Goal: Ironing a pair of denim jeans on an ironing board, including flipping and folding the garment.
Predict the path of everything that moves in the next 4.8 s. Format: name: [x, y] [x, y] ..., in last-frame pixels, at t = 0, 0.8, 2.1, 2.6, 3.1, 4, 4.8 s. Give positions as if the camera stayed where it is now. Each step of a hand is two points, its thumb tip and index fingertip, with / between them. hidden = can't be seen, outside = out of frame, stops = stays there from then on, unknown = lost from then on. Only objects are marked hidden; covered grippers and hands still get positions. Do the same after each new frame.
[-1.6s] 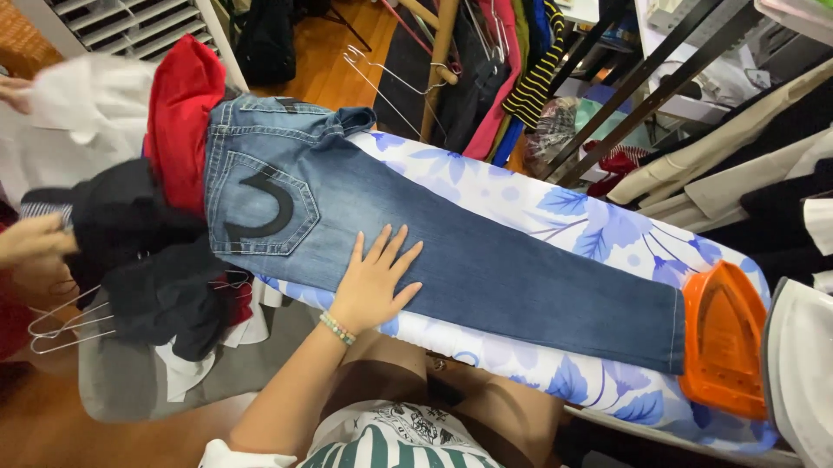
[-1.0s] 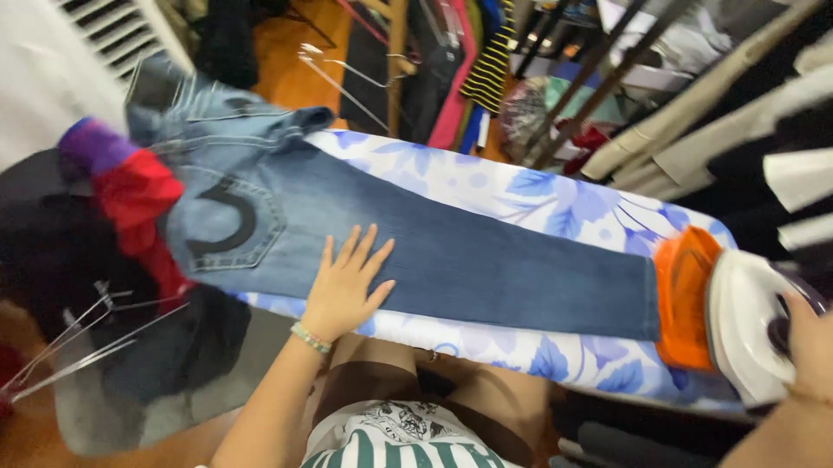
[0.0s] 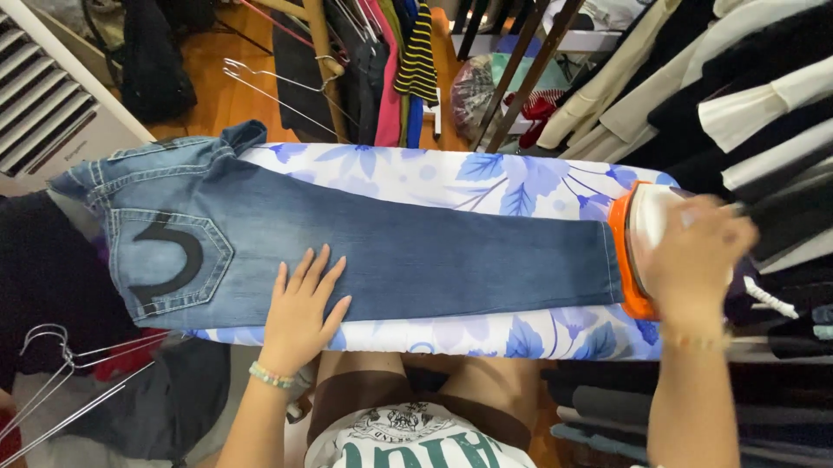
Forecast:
blue denim jeans: [338, 241] [312, 269] [371, 279] [319, 333] [317, 342] [397, 321] [303, 353]
white and purple iron: [677, 247] [693, 257] stops
left hand: [347, 299]/[343, 260] [105, 298]/[122, 275] [229, 241]/[231, 206] [395, 441]/[424, 418] outside/[434, 447] [380, 351]/[365, 336] [219, 369]/[234, 339]
right hand: [636, 234]/[678, 208] [559, 346]/[530, 319] [505, 336]/[498, 324] [503, 340]/[495, 336] [290, 255]/[301, 242] [461, 295]/[451, 265] [377, 232]/[377, 224]

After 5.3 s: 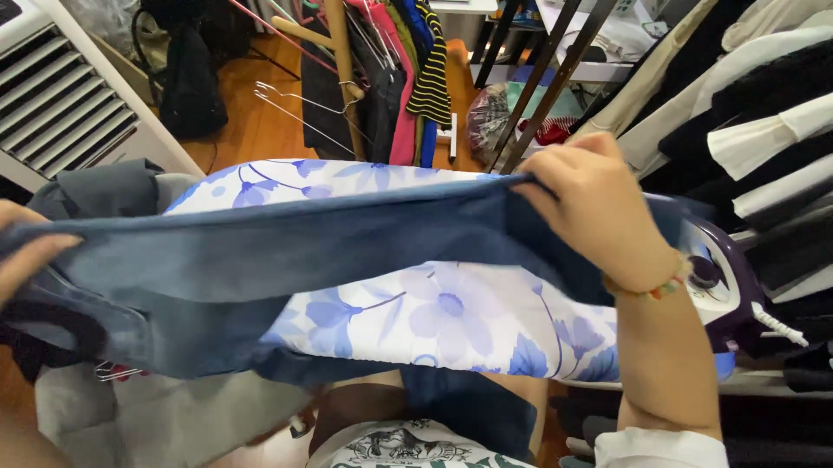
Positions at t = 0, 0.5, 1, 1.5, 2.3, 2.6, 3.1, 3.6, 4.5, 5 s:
blue denim jeans: [299, 254] [308, 274] [337, 257] [332, 248] [348, 249] [340, 240] stops
white and purple iron: [713, 279] [713, 279] [713, 279] [713, 279] [713, 279] [713, 279] [713, 279] [693, 273] [528, 245] [529, 252]
left hand: [74, 238]/[60, 242] [80, 169]/[77, 186] [245, 198]/[224, 173] [179, 248]/[131, 249] [142, 218]/[126, 227] [300, 250]/[291, 219] [403, 296]/[396, 253] [393, 285]/[392, 250] stops
right hand: [517, 183]/[529, 177] [565, 261]/[590, 264] [538, 225]/[538, 199] [535, 293]/[521, 254] [555, 314]/[538, 276] [553, 317]/[551, 280] [531, 258]/[544, 227] [705, 255]/[744, 262] [558, 228]/[559, 221] [557, 241]/[560, 232]

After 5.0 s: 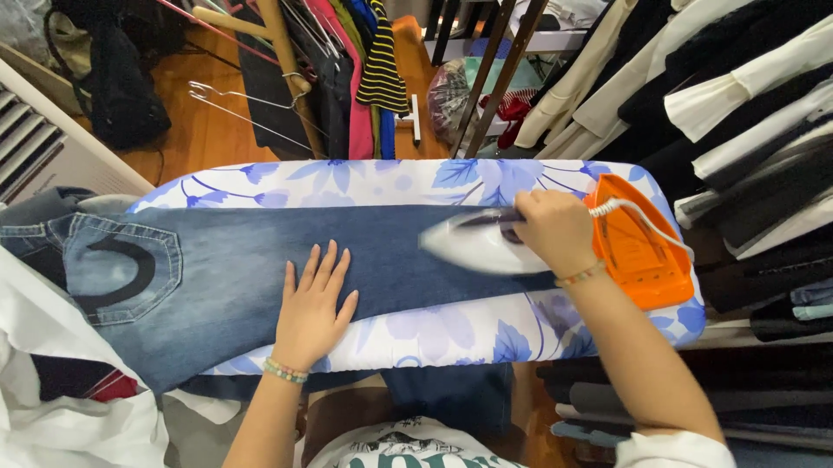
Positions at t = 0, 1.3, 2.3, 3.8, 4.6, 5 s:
white and purple iron: [495, 242] [499, 265] [520, 286] [567, 287] [404, 230] [374, 237]
left hand: [356, 291]/[349, 254] [351, 292]/[346, 254] [350, 293]/[343, 255] [349, 293]/[340, 253] [238, 289]/[226, 257] [234, 289]/[226, 255]
right hand: [523, 222]/[526, 213] [523, 241]/[518, 228] [521, 269]/[562, 272] [576, 269]/[609, 267] [381, 209]/[423, 206] [344, 219]/[386, 216]

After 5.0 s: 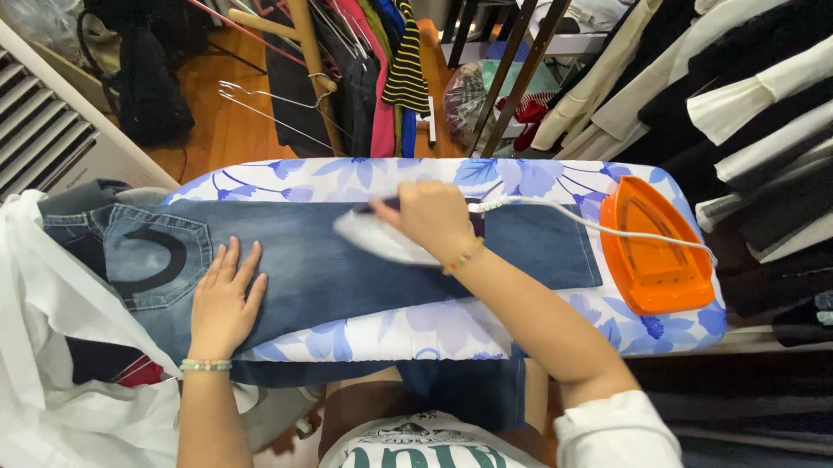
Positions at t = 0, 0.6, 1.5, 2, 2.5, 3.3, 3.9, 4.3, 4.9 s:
white and purple iron: [401, 230] [355, 223] [284, 257] [277, 257] [303, 241] [397, 233] [478, 226] [528, 289] [673, 253]
left hand: [264, 278]/[257, 246] [194, 277]/[184, 243] [113, 310]/[126, 270] [133, 293]/[149, 264] [151, 286]/[168, 260] [217, 275]/[200, 256] [335, 282]/[325, 248] stops
right hand: [373, 212]/[412, 210] [318, 199]/[358, 199] [246, 247]/[288, 226] [245, 246]/[288, 233] [270, 224]/[310, 212] [379, 207]/[416, 201] [471, 201]/[503, 197] [526, 274]/[561, 267] [685, 219]/[700, 205]

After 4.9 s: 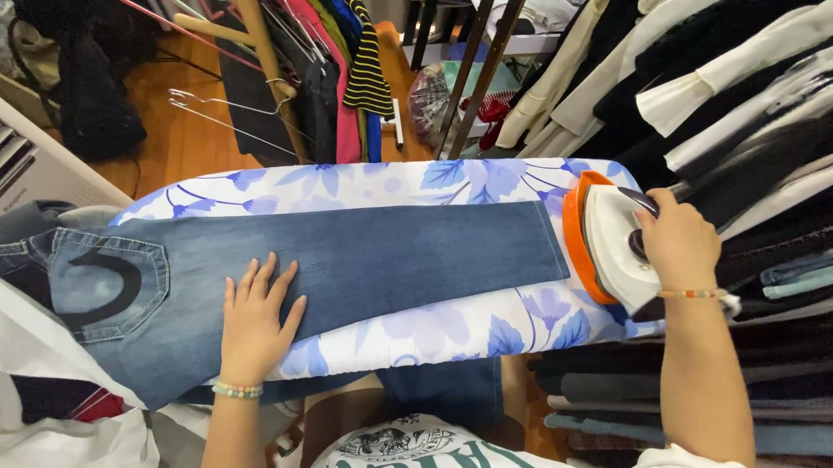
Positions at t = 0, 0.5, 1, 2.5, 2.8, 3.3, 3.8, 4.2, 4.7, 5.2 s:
blue denim jeans: [286, 263] [286, 263] [272, 277] [330, 371] [321, 412] [385, 421] [419, 381] [368, 285] [352, 285] [351, 282]
left hand: [302, 299]/[295, 265] [295, 303]/[294, 271] [70, 389]/[40, 375] [181, 386]/[172, 413] [366, 446]/[335, 446] [397, 455]/[385, 440] [276, 401]/[263, 349] [88, 187]/outside [260, 190]/[249, 145] [354, 359]/[349, 369]
right hand: [640, 211]/[653, 197] [578, 232]/[574, 200] [475, 298]/[456, 288] [514, 348]/[509, 327] [383, 425]/[353, 369] [442, 425]/[466, 394] [548, 319]/[580, 278] [587, 198]/[647, 159] [455, 171]/[463, 141] [489, 332]/[508, 339]

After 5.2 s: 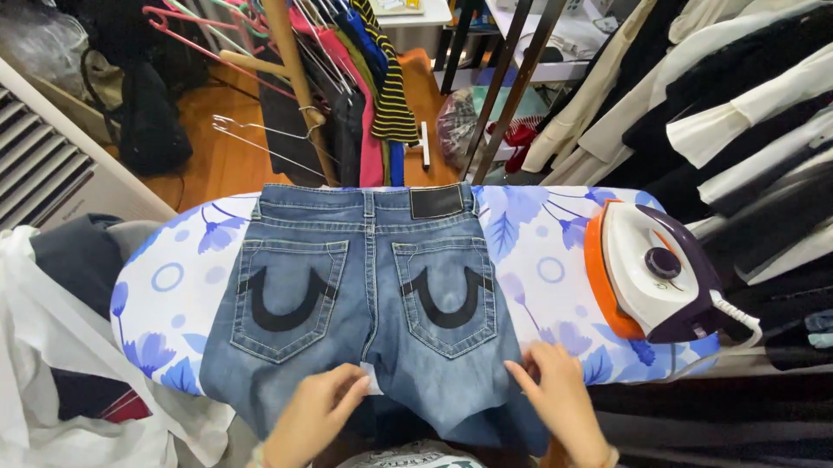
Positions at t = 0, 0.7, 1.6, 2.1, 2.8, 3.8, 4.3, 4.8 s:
blue denim jeans: [368, 306] [389, 312] [394, 322] [415, 308] [414, 301] stops
left hand: [368, 384]/[363, 393] [396, 371]/[372, 401] [456, 431]/[454, 413] [440, 438]/[455, 426] [273, 304]/[259, 313] [415, 336]/[434, 310] [416, 334]/[430, 306] [410, 343]/[430, 305]
right hand: [506, 364]/[526, 373] [555, 358]/[570, 373] [471, 212]/[489, 215] [471, 184]/[487, 159] [468, 285]/[480, 239] [467, 406]/[466, 387] [458, 396]/[484, 390] [486, 428]/[483, 418]

